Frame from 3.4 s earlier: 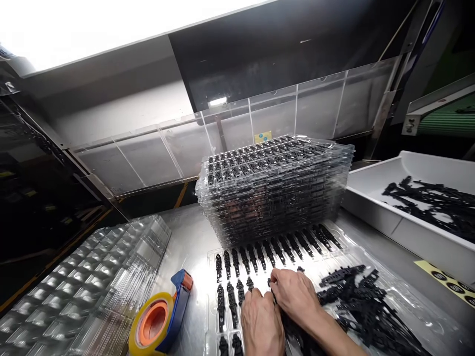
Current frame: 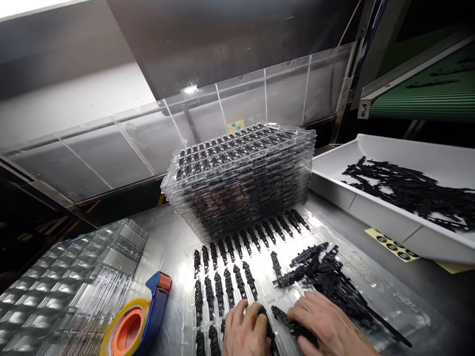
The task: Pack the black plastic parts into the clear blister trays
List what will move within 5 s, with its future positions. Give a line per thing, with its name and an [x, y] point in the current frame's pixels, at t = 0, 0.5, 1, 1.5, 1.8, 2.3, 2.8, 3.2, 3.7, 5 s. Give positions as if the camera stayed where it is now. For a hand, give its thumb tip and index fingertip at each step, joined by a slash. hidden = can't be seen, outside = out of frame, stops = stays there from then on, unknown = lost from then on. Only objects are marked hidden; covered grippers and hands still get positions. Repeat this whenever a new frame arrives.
black plastic part: [276, 264] [276, 264] [276, 264] [276, 264] [274, 264] [252, 277] [259, 266] [256, 271] [258, 273] [257, 268]
black plastic part: [289, 322] [278, 319] hidden hidden hidden hidden hidden hidden hidden hidden
black plastic part: hidden hidden hidden hidden [288, 280] [266, 260] [270, 273] stops
black plastic part: hidden hidden hidden hidden hidden hidden [272, 254] [279, 267] stops
left hand: [261, 336]/[266, 322] [278, 337]/[276, 323] unknown
right hand: [305, 329]/[293, 327] [289, 316]/[286, 322] unknown

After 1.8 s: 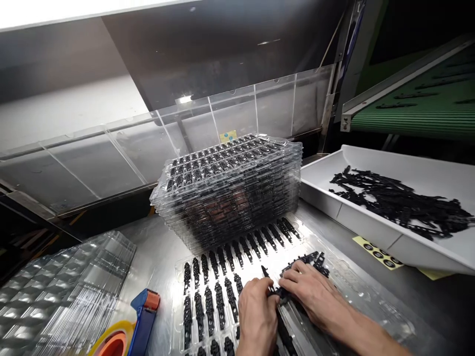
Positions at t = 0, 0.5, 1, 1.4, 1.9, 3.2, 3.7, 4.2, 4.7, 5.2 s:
black plastic part: [266, 276] [244, 291] [251, 279] [249, 283] [251, 286] [250, 281] hidden hidden hidden hidden
black plastic part: [281, 293] [259, 272] [262, 286] [261, 283] [261, 283] [261, 283] hidden hidden hidden hidden
black plastic part: hidden hidden [264, 265] [271, 280] [272, 278] [271, 277] [271, 277] hidden hidden hidden
black plastic part: hidden hidden hidden hidden hidden hidden hidden [285, 250] [290, 273] [284, 293]
black plastic part: hidden hidden hidden hidden hidden [302, 268] [319, 257] [363, 258] [373, 267] [318, 273]
left hand: [269, 298]/[276, 285] [241, 299]/[239, 292] [254, 298]/[255, 296] [252, 297]/[257, 297] [247, 292]/[248, 283] [247, 292]/[249, 279] [263, 276]/[267, 273] [285, 260]/[289, 264] [293, 281]/[285, 284] [289, 280]/[282, 283]
right hand: [297, 288]/[280, 289] [272, 281]/[258, 285] [264, 269]/[259, 253] [273, 269]/[261, 264] [277, 273]/[270, 272] [304, 276]/[295, 270] [323, 258]/[317, 257] [343, 252]/[338, 248] [329, 248]/[331, 254] [310, 271]/[309, 276]

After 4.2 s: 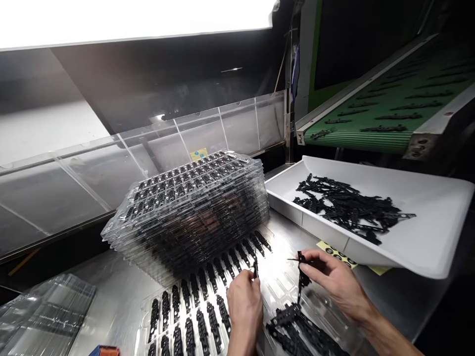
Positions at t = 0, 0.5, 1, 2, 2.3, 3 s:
black plastic part: [255, 269] [260, 295] [253, 320] [248, 283] [254, 297] [242, 301]
black plastic part: [302, 277] [309, 285] [267, 299] [259, 287] [255, 295] [255, 295]
left hand: [255, 280]/[260, 283] [262, 304]/[256, 308] [256, 304]/[253, 307] [249, 288]/[249, 288] [249, 291]/[250, 288] [241, 312]/[246, 307]
right hand: [302, 265]/[300, 260] [291, 262]/[294, 267] [277, 289]/[276, 296] [263, 285]/[256, 279] [266, 274]/[272, 283] outside/[254, 316]

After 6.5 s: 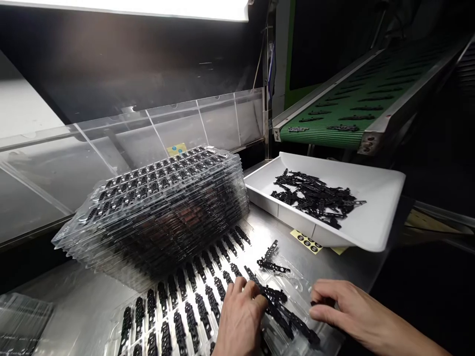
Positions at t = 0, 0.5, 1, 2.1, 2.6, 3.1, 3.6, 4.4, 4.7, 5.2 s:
black plastic part: [321, 302] [290, 282] hidden [291, 292] hidden hidden hidden hidden hidden hidden
black plastic part: [275, 267] [275, 267] [275, 267] [269, 266] [247, 268] [249, 275] hidden hidden hidden hidden
black plastic part: [270, 251] [270, 251] [270, 251] [270, 251] [269, 257] [267, 262] [265, 259] [260, 253] [262, 254] [264, 257]
right hand: [309, 303]/[326, 315] [290, 280]/[286, 283] [277, 289]/[272, 284] [277, 261]/[274, 268] [242, 262]/[238, 261] [272, 261]/[268, 263] [266, 258]/[265, 262] [265, 255]/[260, 254] [265, 253]/[261, 255] [267, 257]/[260, 253]

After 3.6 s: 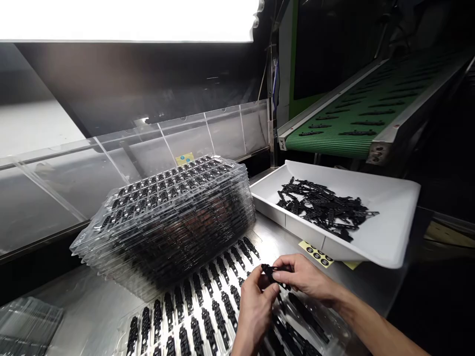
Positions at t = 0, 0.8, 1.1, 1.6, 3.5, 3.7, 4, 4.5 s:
black plastic part: hidden hidden hidden hidden [289, 301] [292, 310] [289, 308] [306, 316]
left hand: [274, 287]/[270, 269] [257, 274]/[261, 274] [248, 260]/[247, 248] [250, 257]/[250, 251] unknown
right hand: [274, 271]/[273, 275] [273, 267]/[267, 266] [272, 265]/[268, 267] [275, 269]/[268, 265] [286, 300]/[281, 301] [291, 312]/[288, 318] [300, 317]/[294, 326] [322, 215]/[322, 203]

